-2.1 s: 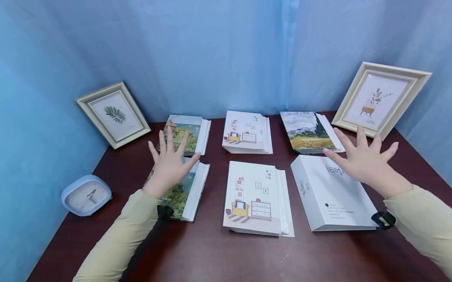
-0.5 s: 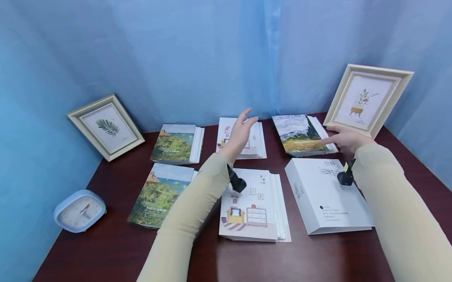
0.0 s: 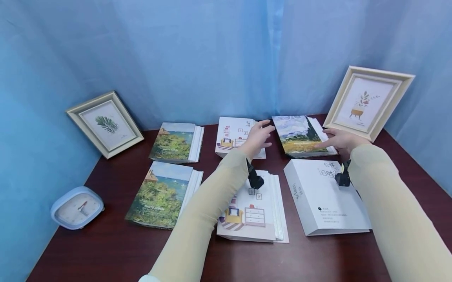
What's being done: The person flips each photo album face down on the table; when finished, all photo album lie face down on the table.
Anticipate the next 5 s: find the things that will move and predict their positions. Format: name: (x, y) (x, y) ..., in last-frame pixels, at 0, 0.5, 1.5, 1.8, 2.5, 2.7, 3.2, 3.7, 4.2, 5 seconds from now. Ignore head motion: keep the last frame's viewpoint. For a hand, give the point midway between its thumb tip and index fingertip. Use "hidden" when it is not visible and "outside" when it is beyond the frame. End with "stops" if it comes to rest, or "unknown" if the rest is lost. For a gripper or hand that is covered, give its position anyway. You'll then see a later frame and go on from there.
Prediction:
photo album with wheat field and cypress cover: (302, 136) (302, 136) (292, 135) (287, 133) (279, 131) (277, 129) (274, 128) (275, 126) (282, 123) (287, 125)
left hand: (275, 124) (284, 128) (284, 134) (278, 136) (272, 128) (269, 126) (268, 120) (272, 115) (287, 118) (287, 126)
right hand: (321, 138) (317, 143) (311, 140) (307, 140) (292, 139) (290, 139) (282, 135) (286, 119) (290, 105) (296, 111)

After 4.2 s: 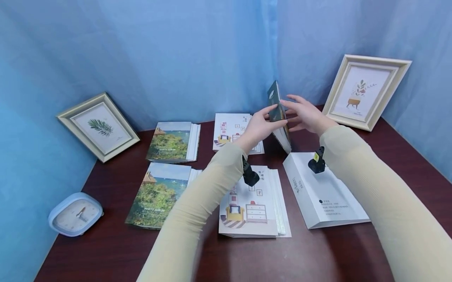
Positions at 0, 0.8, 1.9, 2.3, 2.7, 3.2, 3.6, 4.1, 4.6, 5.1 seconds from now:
photo album with wheat field and cypress cover: (279, 118) (285, 119) (295, 121) (296, 122) (296, 123) (296, 128) stops
left hand: (284, 112) (285, 120) (296, 127) (297, 133) (298, 137) (300, 143) (300, 144) (299, 145) (298, 137) (291, 130)
right hand: (287, 99) (293, 104) (302, 111) (309, 114) (314, 118) (318, 125) (319, 129) (320, 131) (315, 128) (307, 124)

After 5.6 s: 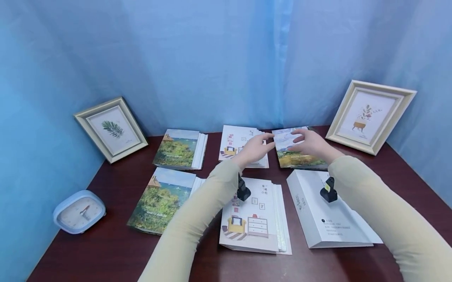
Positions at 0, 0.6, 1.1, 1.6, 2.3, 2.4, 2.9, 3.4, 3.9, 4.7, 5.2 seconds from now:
left hand: (277, 139) (250, 134) (230, 136) (222, 140) (224, 146) (226, 146) (230, 147) (233, 147) (233, 147) (232, 146) (231, 143)
right hand: (292, 141) (273, 142) (263, 146) (261, 148) (262, 149) (262, 149) (261, 151) (262, 150) (262, 150) (260, 150) (254, 151)

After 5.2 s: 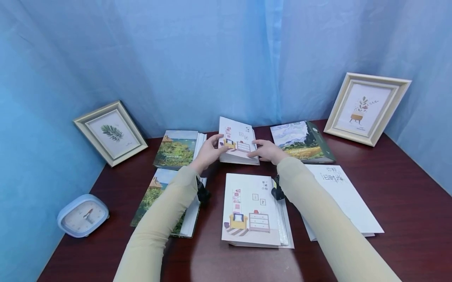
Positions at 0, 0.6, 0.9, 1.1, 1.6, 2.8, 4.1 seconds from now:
small white photo album with room illustration: (238, 140) (235, 138) (234, 138) (235, 137) (238, 136) (243, 135) (246, 133)
left hand: (230, 141) (228, 135) (229, 134) (230, 134) (236, 130) (240, 135) (246, 134)
right hand: (253, 148) (247, 148) (245, 148) (246, 147) (248, 140) (252, 125) (257, 123)

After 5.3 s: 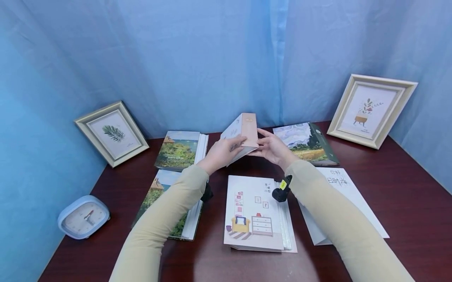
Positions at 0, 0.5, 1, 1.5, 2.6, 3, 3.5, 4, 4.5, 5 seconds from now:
left hand: (249, 143) (251, 150) (247, 154) (245, 157) (246, 158) (243, 153) (229, 148) (208, 149) (188, 148) (181, 148)
right hand: (260, 135) (265, 139) (264, 142) (266, 145) (267, 145) (264, 142) (257, 138) (245, 138) (233, 140) (219, 142)

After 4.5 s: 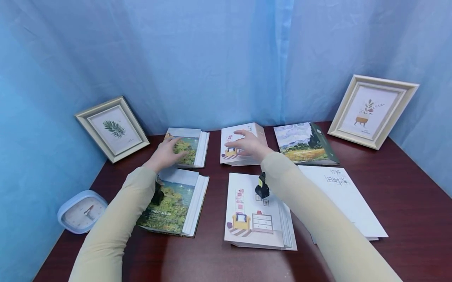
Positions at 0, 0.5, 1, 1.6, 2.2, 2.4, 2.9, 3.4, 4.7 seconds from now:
small photo album with green coastal painting cover: (182, 148) (182, 148) (184, 147) (187, 147) (188, 147) (191, 146) (189, 146) (190, 142) (197, 136)
left hand: (189, 145) (182, 145) (180, 148) (181, 146) (175, 147) (178, 146) (173, 146) (174, 140) (192, 130)
right hand: (234, 138) (220, 140) (206, 149) (206, 151) (207, 151) (206, 152) (209, 153) (205, 153) (205, 145)

